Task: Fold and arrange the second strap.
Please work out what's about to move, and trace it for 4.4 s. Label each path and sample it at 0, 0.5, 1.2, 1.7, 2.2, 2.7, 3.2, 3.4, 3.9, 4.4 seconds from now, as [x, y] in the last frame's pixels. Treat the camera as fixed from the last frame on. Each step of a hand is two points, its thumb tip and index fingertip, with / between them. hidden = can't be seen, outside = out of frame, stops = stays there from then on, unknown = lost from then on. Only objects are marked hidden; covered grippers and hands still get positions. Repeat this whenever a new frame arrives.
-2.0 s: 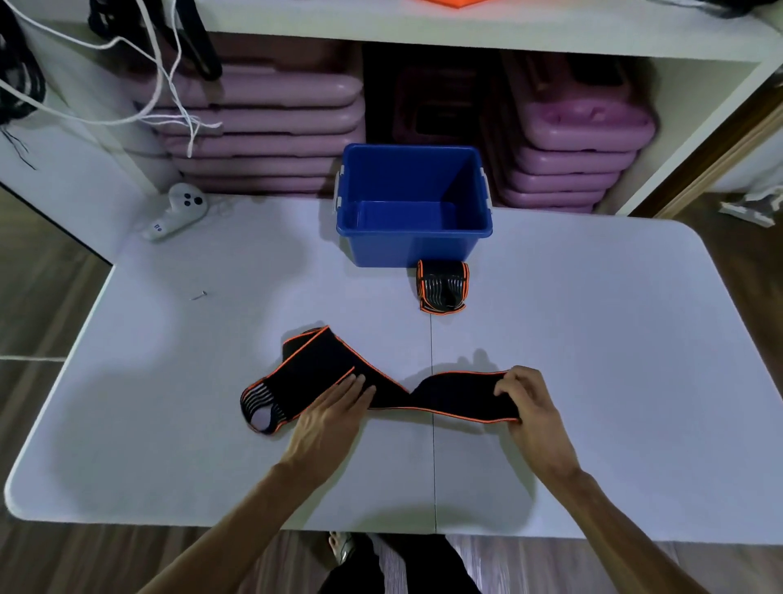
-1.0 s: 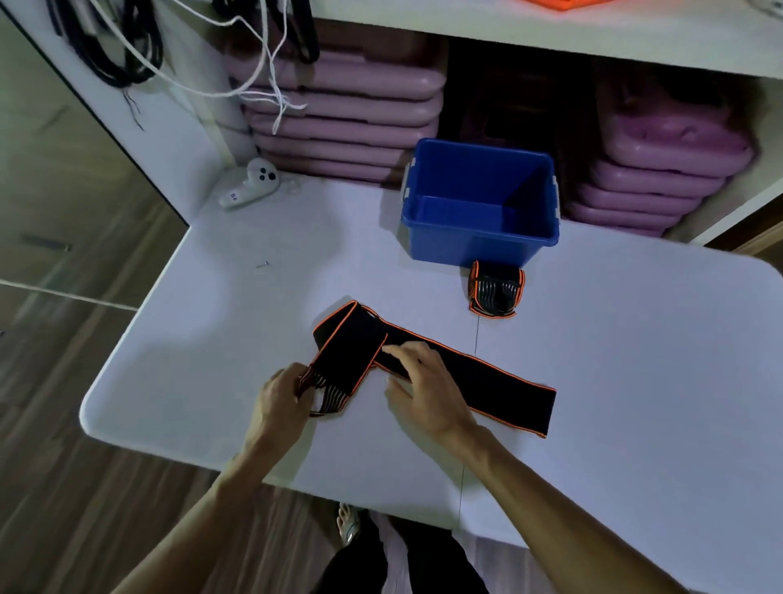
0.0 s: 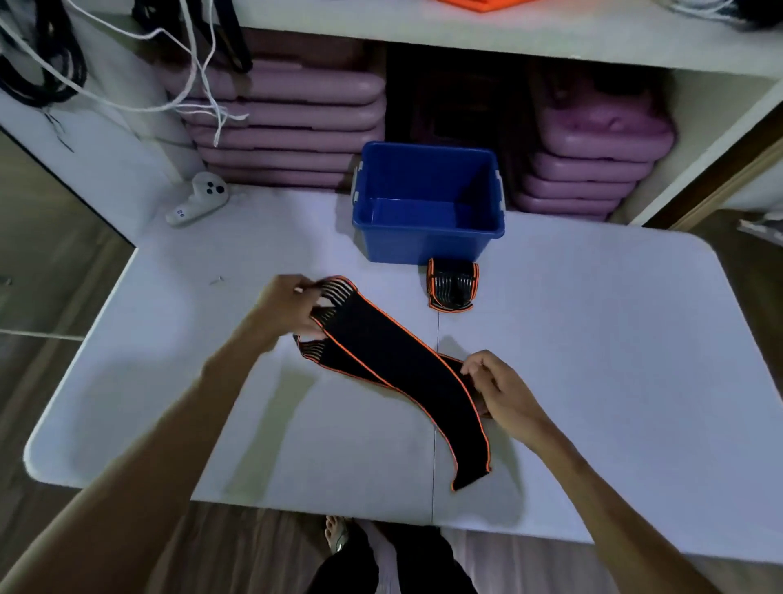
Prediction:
black strap with orange trim: [404, 361] [390, 368] [368, 352] [373, 365] [366, 348] [356, 344] [347, 345] [347, 345] [341, 351] [348, 355]
left hand: [316, 292]/[322, 297] [299, 328]/[298, 321] [266, 294]/[268, 291] [280, 300]/[272, 297] [263, 290]/[264, 286] [341, 344]/[318, 328] [318, 330]/[302, 308] [322, 362]/[304, 345] [351, 422]/[341, 399] [340, 317]/[321, 294]
right hand: [474, 364]/[462, 376] [447, 434]/[453, 370] [436, 423]/[446, 364] [426, 419]/[454, 409] [448, 373]/[445, 361] [416, 379]/[406, 386] [375, 349]/[371, 325] [389, 362]/[384, 340] [401, 410]/[382, 389] [406, 422]/[388, 383]

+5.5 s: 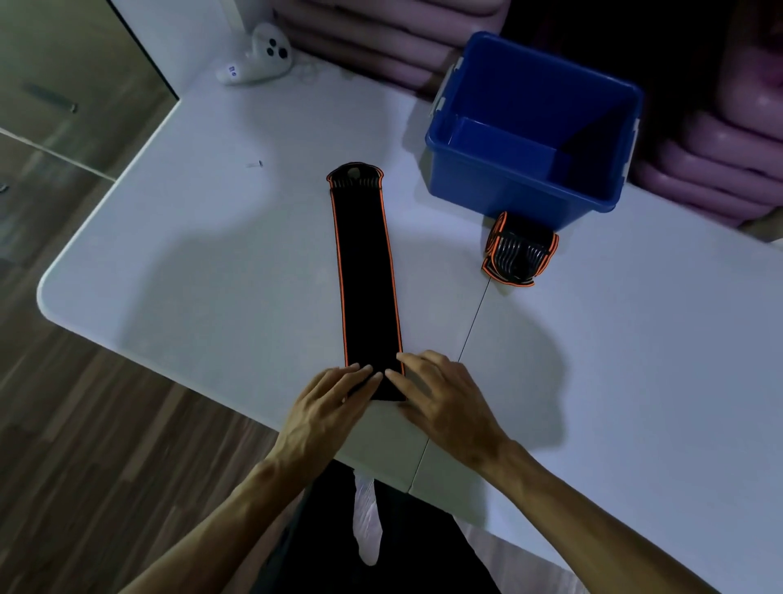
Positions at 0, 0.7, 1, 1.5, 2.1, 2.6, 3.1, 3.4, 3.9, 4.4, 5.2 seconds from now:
black strap with orange trim: [368, 282] [362, 271] [365, 273] [366, 279] [367, 289] [365, 282] [365, 280] [362, 271] [361, 262] [361, 258] [355, 237]
left hand: [366, 400]/[375, 372] [361, 346]/[353, 339] [355, 360]/[362, 329] [352, 314]/[342, 304] [363, 276]/[360, 240] [363, 236]/[362, 199] [364, 235]/[364, 199] [343, 216]/[366, 197] [344, 218]/[365, 198] [342, 211]/[364, 195] [343, 211]/[364, 195]
right hand: [402, 403]/[394, 368] [380, 345]/[380, 334] [386, 348]/[377, 341] [392, 364]/[384, 345] [388, 363]/[380, 350] [390, 359]/[377, 346] [386, 385]/[382, 344] [372, 354]/[370, 337] [365, 320]/[363, 301] [374, 336]/[374, 297] [367, 266]/[366, 264]

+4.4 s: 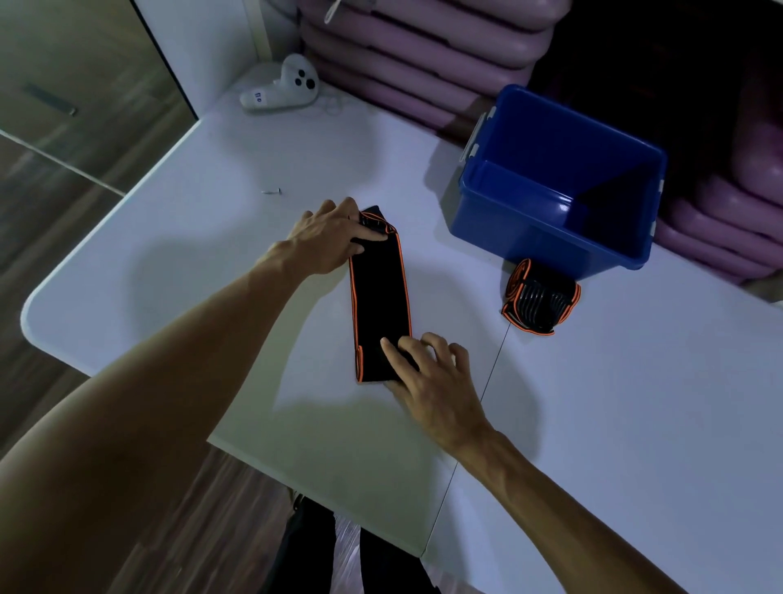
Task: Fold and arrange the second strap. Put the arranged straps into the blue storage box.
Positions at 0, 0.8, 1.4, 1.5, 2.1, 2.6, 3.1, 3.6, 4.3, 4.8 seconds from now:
black strap with orange trim: [380, 296] [375, 274] [375, 267] [376, 266] [368, 247] [369, 249] [377, 254] [373, 257] [499, 200] [550, 149]
left hand: [364, 246]/[387, 231] [365, 246]/[387, 231] [362, 238]/[380, 231] [359, 225]/[366, 225] [385, 206]/[358, 207] [375, 299]/[367, 255] [368, 279]/[365, 252] [361, 243]/[341, 245] [474, 217]/[473, 178] [519, 135]/[520, 95]
right hand: [390, 380]/[393, 339] [387, 306]/[386, 303] [382, 327]/[378, 286] [380, 323]/[381, 291] [375, 257]/[376, 251] [375, 259]/[371, 249] [392, 283]/[391, 258] [388, 245]/[398, 234] [491, 243]/[503, 189] [546, 181]/[560, 151]

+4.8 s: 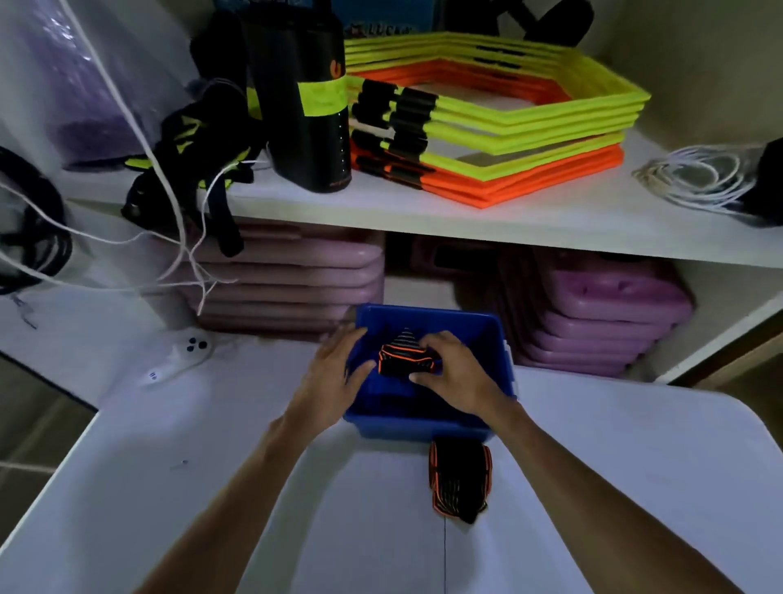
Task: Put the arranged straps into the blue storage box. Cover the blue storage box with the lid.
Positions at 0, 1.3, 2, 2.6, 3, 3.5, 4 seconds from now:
black strap with orange trim: [460, 479] [463, 481] [459, 507] [437, 362] [428, 364] [435, 363] hidden
left hand: [373, 361]/[364, 327] [425, 500]/[445, 443] [432, 497]/[453, 469] [372, 355]/[375, 320] [384, 363]/[385, 331] [408, 340]/[400, 306] outside
right hand: [414, 379]/[416, 350] [498, 528]/[489, 460] [475, 519]/[468, 473] [463, 375]/[449, 348] [456, 366]/[439, 344] [458, 354]/[458, 319] outside

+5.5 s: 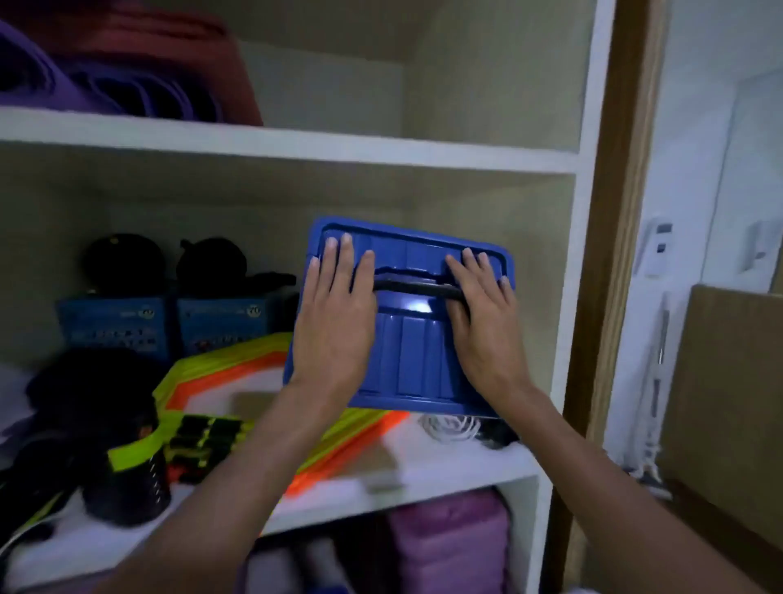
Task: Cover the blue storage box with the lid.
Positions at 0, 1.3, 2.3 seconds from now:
blue storage box lid: [404, 318] outside outside
left hand: [360, 292]/[360, 247] outside outside
right hand: [453, 296]/[453, 255] outside outside

